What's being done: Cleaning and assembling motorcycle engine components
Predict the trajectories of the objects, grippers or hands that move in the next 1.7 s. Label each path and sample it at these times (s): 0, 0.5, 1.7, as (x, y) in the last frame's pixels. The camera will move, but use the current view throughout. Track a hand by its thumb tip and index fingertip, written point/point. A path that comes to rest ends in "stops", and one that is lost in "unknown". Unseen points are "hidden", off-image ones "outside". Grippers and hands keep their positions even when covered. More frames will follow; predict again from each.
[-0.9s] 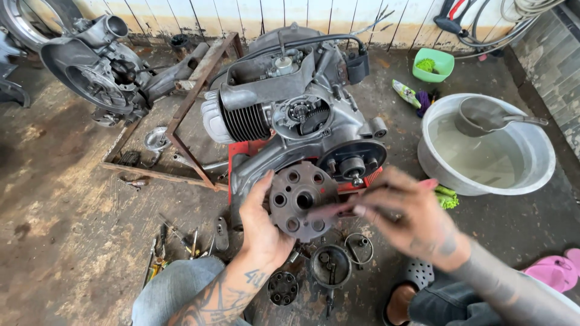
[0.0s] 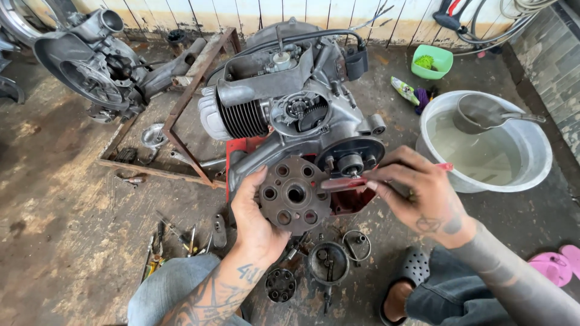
round metal clutch plate with holes: (295, 195) (295, 198) (324, 233)
pink toothbrush: (381, 177) (363, 202) (362, 205)
left hand: (256, 173)/(277, 166) (259, 174)/(281, 168) (301, 191)/(336, 195)
right hand: (366, 195)/(366, 190) (358, 208)/(354, 201) (352, 212)/(347, 200)

